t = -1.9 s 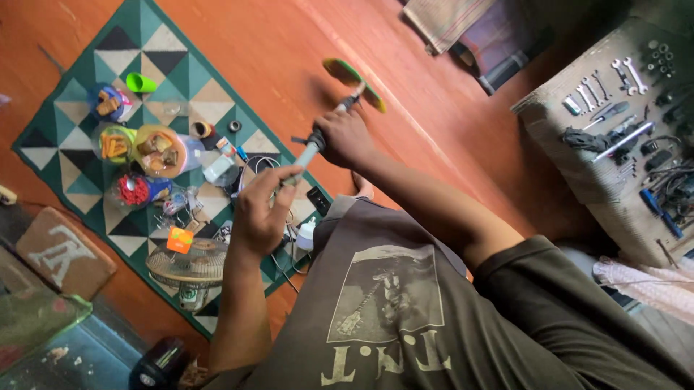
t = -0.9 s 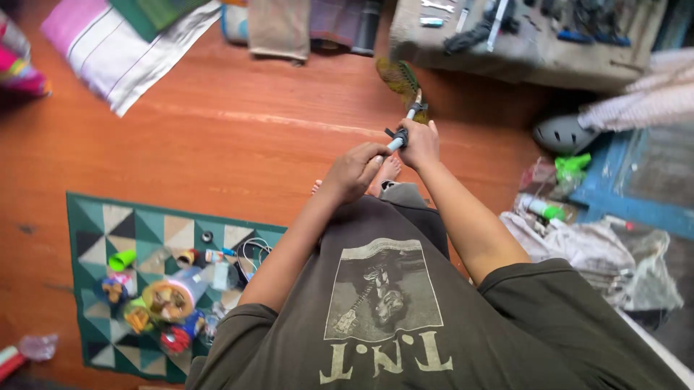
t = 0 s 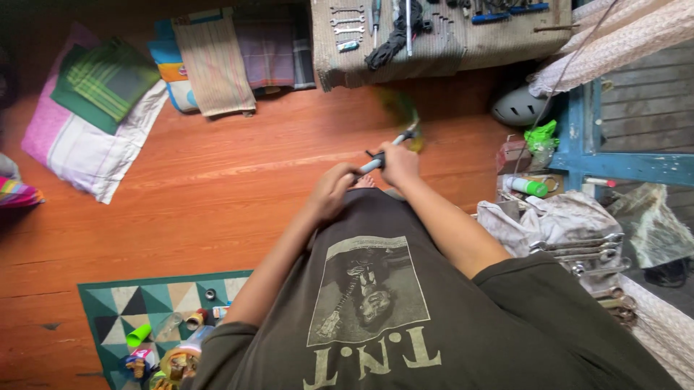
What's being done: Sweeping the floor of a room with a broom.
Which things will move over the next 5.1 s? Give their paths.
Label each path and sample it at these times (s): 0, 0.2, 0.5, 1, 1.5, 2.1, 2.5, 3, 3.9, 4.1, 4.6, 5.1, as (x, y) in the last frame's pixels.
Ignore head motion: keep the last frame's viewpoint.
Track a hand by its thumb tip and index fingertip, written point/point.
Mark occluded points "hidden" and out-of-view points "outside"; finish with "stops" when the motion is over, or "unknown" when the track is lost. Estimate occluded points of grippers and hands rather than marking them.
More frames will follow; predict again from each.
broom with gray handle and green-yellow head: (400, 139) (416, 134) (389, 153) (310, 176) (86, 283) outside outside outside outside (6, 246) (210, 269) (270, 312)
left hand: (348, 177)/(358, 174) (360, 171)/(368, 167) (322, 201)/(326, 201) (219, 215)/(232, 215) (26, 387)/(52, 363) outside outside outside outside outside (127, 305)/(144, 290) (184, 330)/(211, 305)
right hand: (381, 162)/(382, 153) (393, 155)/(396, 146) (362, 181)/(367, 175) (295, 196)/(298, 186) (133, 296)/(126, 289) (38, 324)/(31, 320) (14, 262)/(12, 255) (5, 249)/(2, 240) (7, 279)/(1, 268) (46, 263)/(46, 252) (199, 276)/(204, 268) (240, 309)/(248, 301)

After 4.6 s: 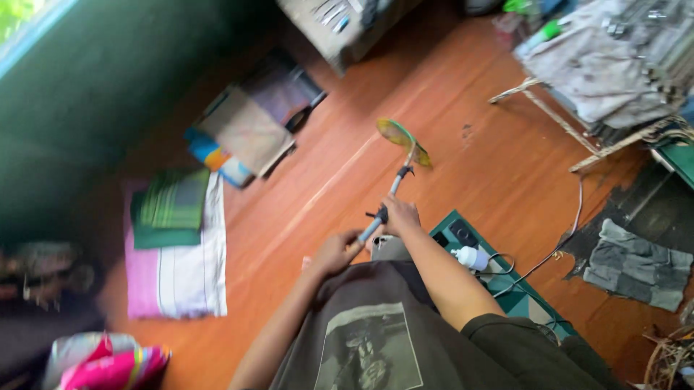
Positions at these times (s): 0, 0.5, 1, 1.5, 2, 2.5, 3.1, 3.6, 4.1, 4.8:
broom with gray handle and green-yellow head: (397, 183) (473, 178) (538, 146) (519, 157) (509, 189) (544, 204) (457, 245) (302, 360) outside outside
left hand: (363, 242)/(363, 230) (427, 220)/(426, 198) (486, 164)/(475, 163) (465, 169)/(456, 169) (453, 220)/(453, 205) (445, 223)/(440, 215) (365, 272)/(365, 251) (244, 334)/(243, 314) outside outside
right hand: (384, 216)/(382, 207) (441, 207)/(443, 195) (520, 255)/(530, 252) (480, 270)/(485, 272) (473, 215)/(457, 210) (513, 232)/(511, 232) (438, 276)/(437, 272) outside/(325, 383) outside outside

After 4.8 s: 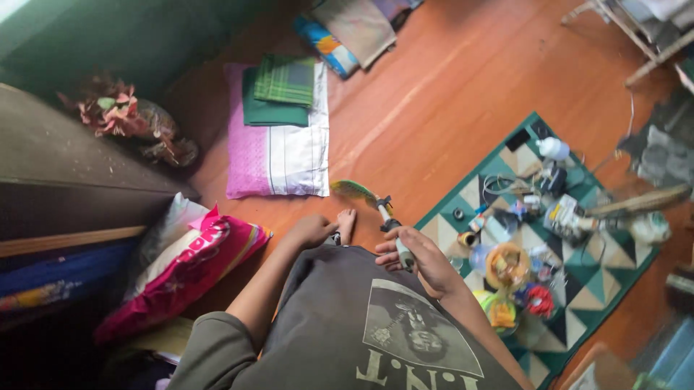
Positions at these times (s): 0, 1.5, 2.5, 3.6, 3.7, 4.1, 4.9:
broom with gray handle and green-yellow head: (385, 213) (271, 316) (303, 308) (408, 272) (420, 264) (456, 207) (558, 134)
left hand: (338, 225)/(327, 233) (215, 334)/(215, 333) (263, 326)/(265, 323) (383, 298)/(382, 298) (398, 291)/(397, 289) (437, 231)/(435, 231) (532, 161)/(524, 166)
right hand: (406, 231)/(390, 237) outside outside (408, 387)/(415, 370) (415, 379)/(421, 362) (454, 319)/(458, 308) (546, 164)/(537, 158)

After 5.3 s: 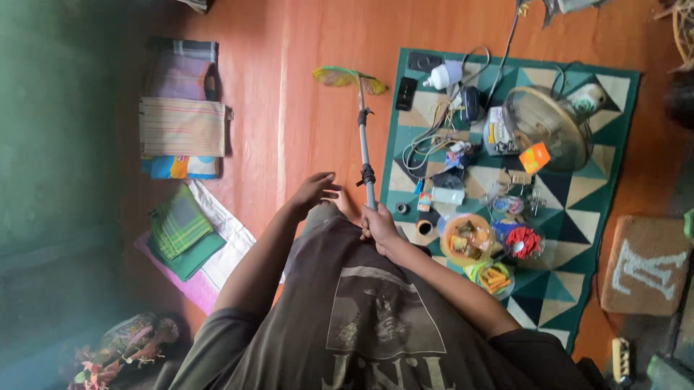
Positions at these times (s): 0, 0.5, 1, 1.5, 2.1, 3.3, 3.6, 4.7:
broom with gray handle and green-yellow head: (363, 138) (359, 48) outside outside outside outside outside (196, 131)
left hand: (333, 176)/(336, 175) (272, 88)/(281, 93) outside outside outside outside outside (251, 91)/(248, 88)
right hand: (365, 205)/(366, 211) (393, 97)/(393, 101) outside outside outside outside outside (172, 65)/(184, 91)

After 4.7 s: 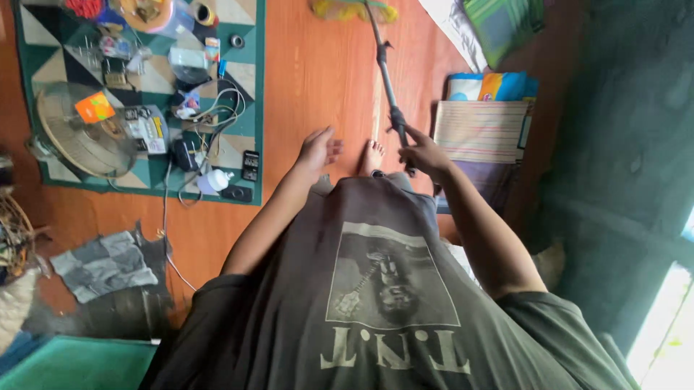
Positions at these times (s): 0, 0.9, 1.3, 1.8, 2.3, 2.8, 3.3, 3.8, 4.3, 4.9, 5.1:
broom with gray handle and green-yellow head: (386, 78) outside outside outside outside outside outside outside outside outside outside
left hand: (327, 128)/(336, 133) outside outside outside outside outside outside outside outside outside outside
right hand: (401, 149)/(398, 127) outside outside outside outside outside outside outside outside outside outside

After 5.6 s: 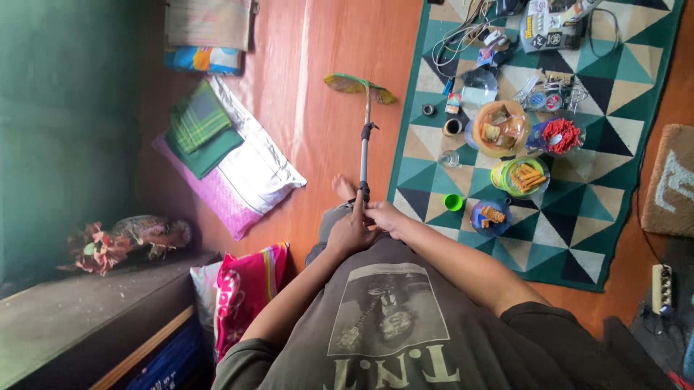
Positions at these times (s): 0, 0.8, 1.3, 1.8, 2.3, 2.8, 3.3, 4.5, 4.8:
broom with gray handle and green-yellow head: (364, 148) (368, 0) outside outside outside outside outside outside outside
left hand: (376, 229)/(355, 189) (333, 53)/(334, 55) outside outside outside outside outside outside outside
right hand: (361, 211)/(357, 215) (368, 65)/(361, 68) outside outside outside outside outside outside outside

